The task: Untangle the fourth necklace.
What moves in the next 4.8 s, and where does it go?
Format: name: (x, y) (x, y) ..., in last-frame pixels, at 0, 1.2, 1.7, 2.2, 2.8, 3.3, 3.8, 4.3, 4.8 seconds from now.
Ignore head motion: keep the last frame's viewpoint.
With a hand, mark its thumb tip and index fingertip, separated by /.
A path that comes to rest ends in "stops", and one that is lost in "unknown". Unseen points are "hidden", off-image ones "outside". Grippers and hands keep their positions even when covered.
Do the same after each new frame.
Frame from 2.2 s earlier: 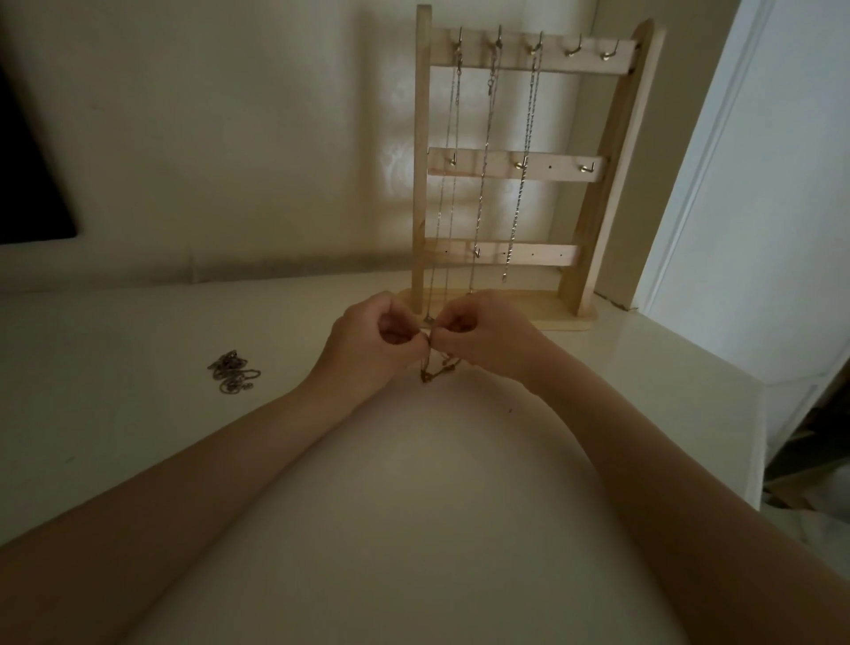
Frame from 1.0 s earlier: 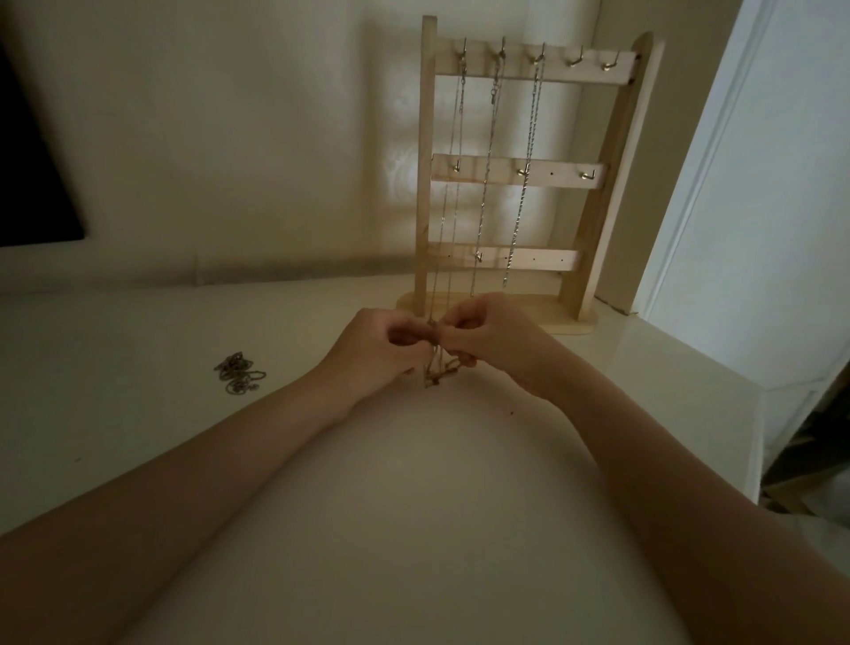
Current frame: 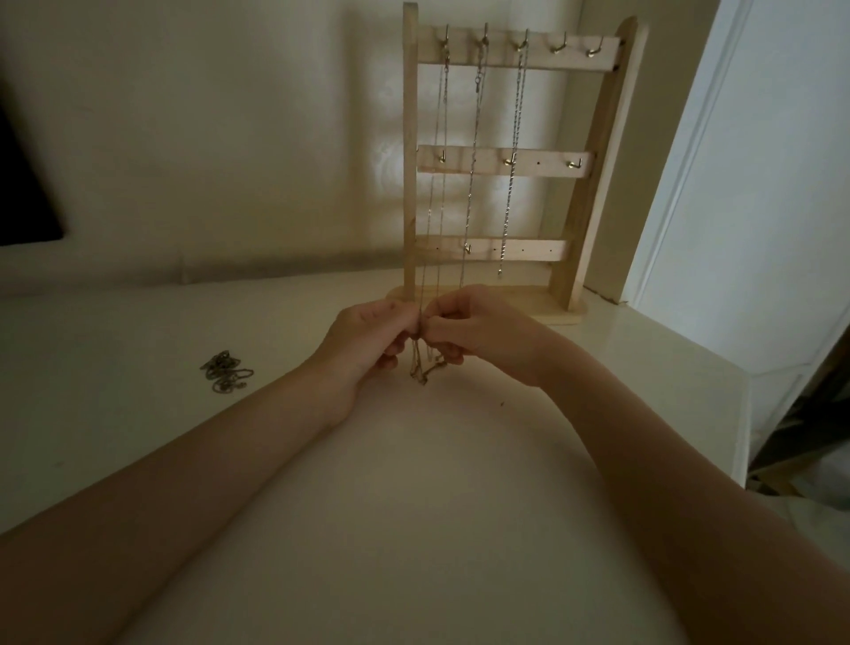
thin gold chain necklace: (421, 359) (414, 345) (427, 346) (435, 355) (435, 356) (432, 348) (435, 348) (434, 338) (439, 340)
left hand: (418, 321)/(422, 329) (413, 317)/(420, 327) (426, 307)/(430, 314) (427, 324)/(434, 328) (426, 338)/(426, 342) (415, 303)/(410, 307) (406, 307)/(408, 318) (419, 313)/(418, 318) (447, 326)/(447, 325)
right hand: (416, 331)/(419, 346) (430, 311)/(440, 319) (432, 305)/(432, 313) (420, 317)/(423, 322) (421, 322)/(428, 330) (426, 306)/(426, 313) (421, 318)/(420, 319) (428, 296)/(433, 305) (429, 292)/(434, 299)

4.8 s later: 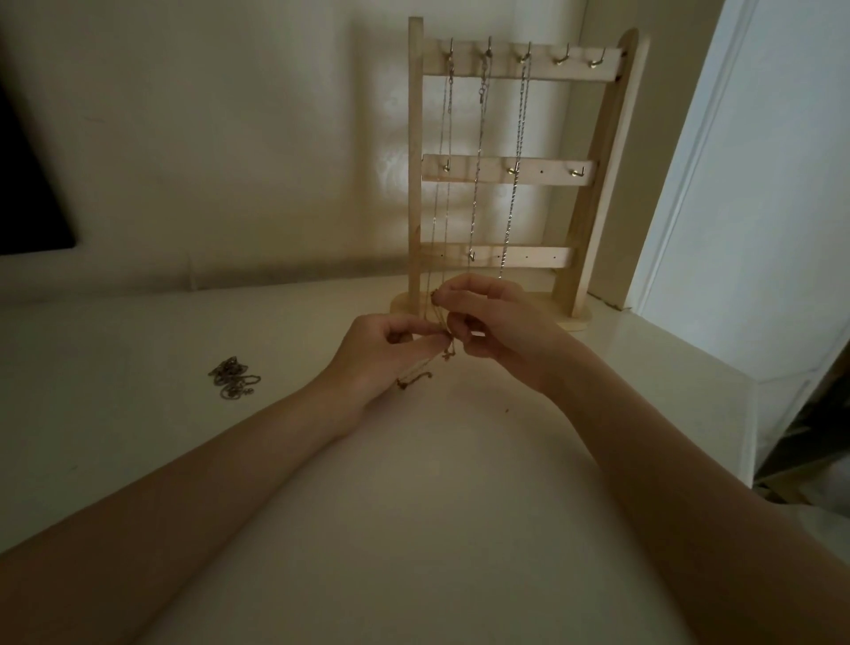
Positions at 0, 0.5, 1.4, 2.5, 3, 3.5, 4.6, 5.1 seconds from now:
thin gold chain necklace: (444, 347) (441, 342) (417, 346) (428, 348) (423, 331) (403, 348) (400, 331) (422, 333)
left hand: (452, 333)/(452, 332) (431, 332)/(430, 336) (419, 319)/(420, 325) (441, 323)/(449, 321) (427, 322)/(427, 330) (395, 312)/(401, 321) (392, 312)/(389, 316) (421, 324)/(423, 311)
right hand: (434, 299)/(439, 306) (442, 298)/(441, 293) (443, 308)/(439, 311) (440, 299)/(436, 293) (454, 298)/(456, 288) (434, 319)/(434, 322) (419, 325)/(403, 315) (456, 302)/(439, 275)

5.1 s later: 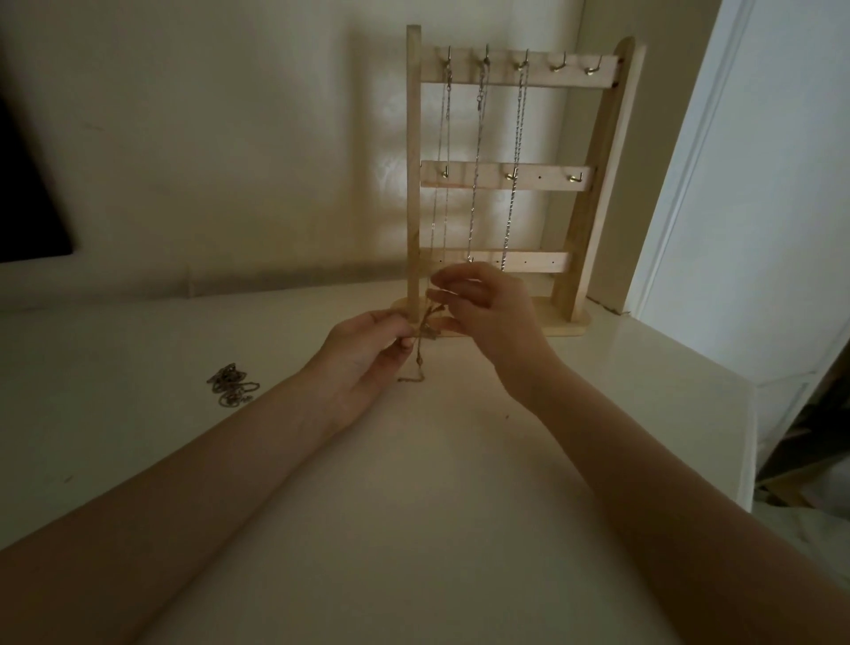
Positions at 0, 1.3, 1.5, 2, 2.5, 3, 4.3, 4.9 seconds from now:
thin gold chain necklace: (421, 339) (422, 348) (413, 348) (414, 349) (420, 348) (415, 345) (406, 341) (428, 355)
left hand: (419, 330)/(422, 317) (410, 314)/(413, 323) (412, 321)/(411, 321) (424, 328)/(426, 332) (420, 332)/(417, 332) (414, 318)/(417, 318) (378, 315)/(380, 316) (420, 323)/(422, 328)
right hand: (454, 308)/(437, 281) (445, 316)/(423, 300) (443, 313)/(418, 295) (441, 307)/(411, 292) (451, 306)/(417, 290) (441, 302)/(410, 288) (436, 311)/(414, 297) (444, 314)/(415, 315)

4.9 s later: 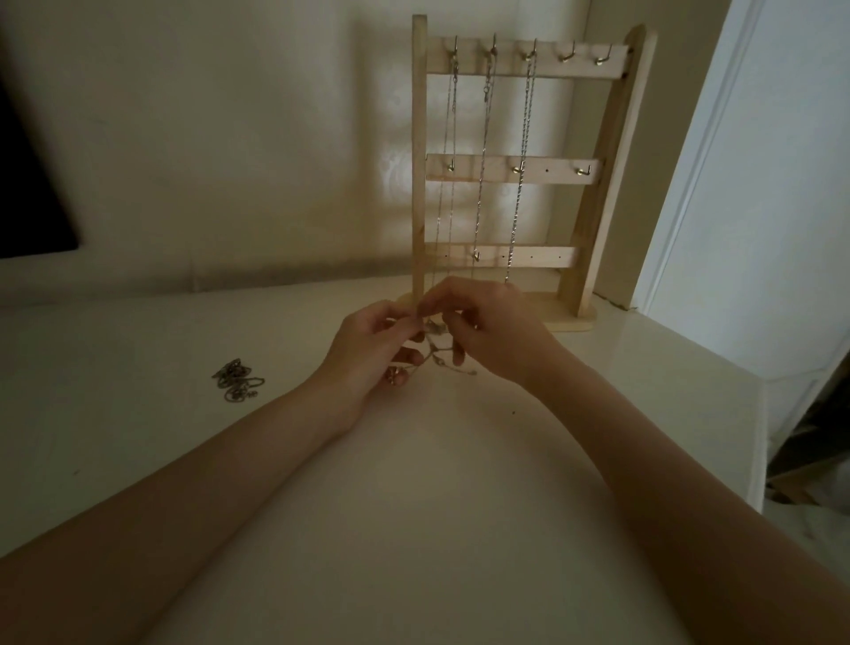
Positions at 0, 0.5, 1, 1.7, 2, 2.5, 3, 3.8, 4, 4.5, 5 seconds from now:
thin gold chain necklace: (434, 350) (425, 353) (433, 337) (424, 335) (426, 329) (438, 338) (435, 336) (434, 336) (429, 335) (431, 352) (424, 344)
left hand: (426, 318)/(428, 323) (398, 313)/(407, 317) (434, 334)/(442, 338) (412, 318)/(422, 337) (417, 315)/(427, 331) (438, 326)/(436, 328) (441, 327)/(435, 326) (434, 332)/(441, 324) (435, 331)/(441, 332) (409, 307)/(408, 325) (397, 300)/(401, 321)
right hand: (450, 309)/(421, 310) (438, 330)/(408, 310) (448, 323)/(413, 289) (452, 309)/(435, 294) (457, 317)/(426, 267) (454, 312)/(421, 274) (434, 317)/(427, 281) (444, 314)/(432, 282) (431, 317)/(415, 279) (447, 311)/(421, 292) (439, 328)/(444, 333)

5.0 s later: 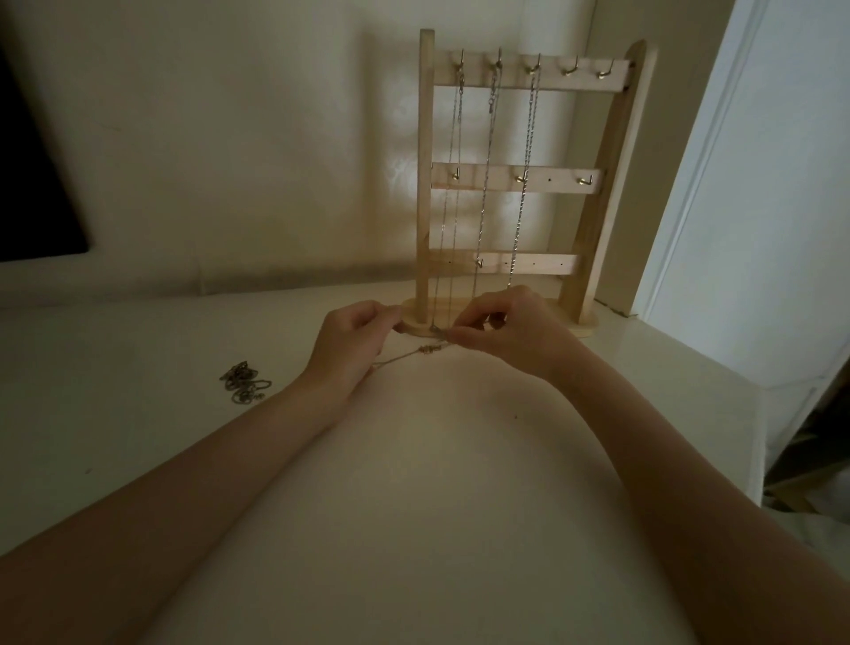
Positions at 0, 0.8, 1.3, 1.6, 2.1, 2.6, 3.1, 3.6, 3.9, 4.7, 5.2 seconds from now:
thin gold chain necklace: (429, 348) (459, 344) (456, 344) (450, 326) (466, 343) (484, 337) (442, 373) (441, 372) (442, 371) (456, 366) (468, 369)
left hand: (403, 305)/(407, 326) (444, 335)/(450, 335) (453, 337)/(456, 340) (431, 325)/(438, 332) (446, 350)/(458, 344) (438, 320)/(460, 332) (429, 318)/(439, 338) (431, 319)/(444, 332) (430, 321)/(443, 330) (375, 313)/(375, 314) (410, 303)/(422, 308)
right hand: (444, 333)/(448, 338) (463, 288)/(467, 294) (477, 270)/(483, 278) (491, 266)/(494, 275) (485, 285)/(482, 269) (488, 292)/(484, 279) (436, 325)/(437, 324) (428, 335)/(433, 329) (435, 331)/(438, 333) (460, 299)/(468, 304) (445, 320)/(448, 323)

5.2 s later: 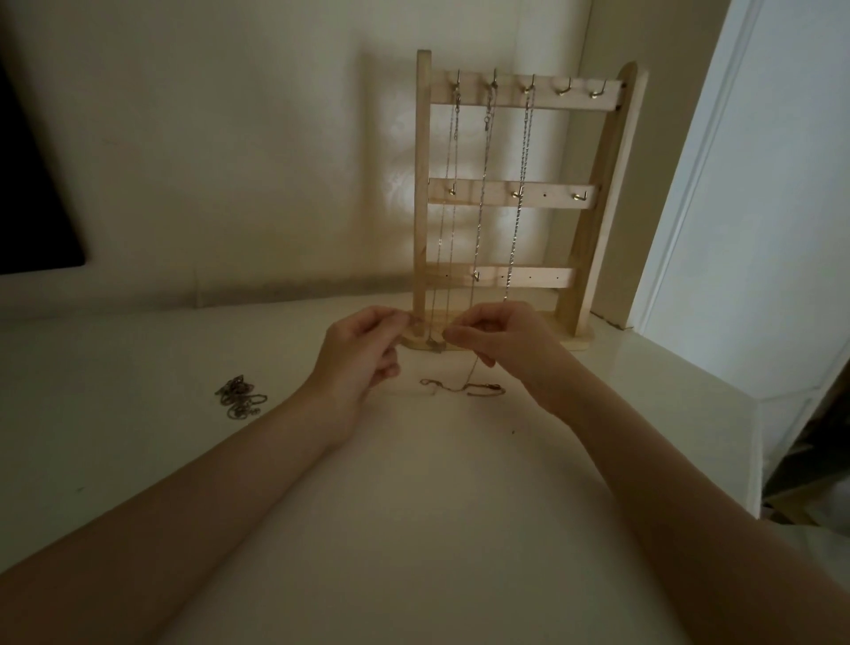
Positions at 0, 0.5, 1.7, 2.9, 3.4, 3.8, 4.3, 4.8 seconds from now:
thin gold chain necklace: (465, 383) (454, 389) (414, 396) hidden (447, 376) (449, 385) (446, 378) (430, 377)
left hand: (407, 317)/(419, 323) (396, 318)/(412, 324) (388, 301)/(415, 291) (357, 331)/(387, 322) (437, 339)/(449, 313) (427, 342)/(447, 353) (422, 330)/(427, 331) (429, 334)/(438, 341)
right hand: (442, 334)/(445, 338) (441, 339)/(444, 335) (428, 370)/(427, 371) (514, 267)/(503, 271) (438, 344)/(435, 366) (448, 340)/(442, 337) (472, 312)/(466, 312) (430, 341)/(430, 336)

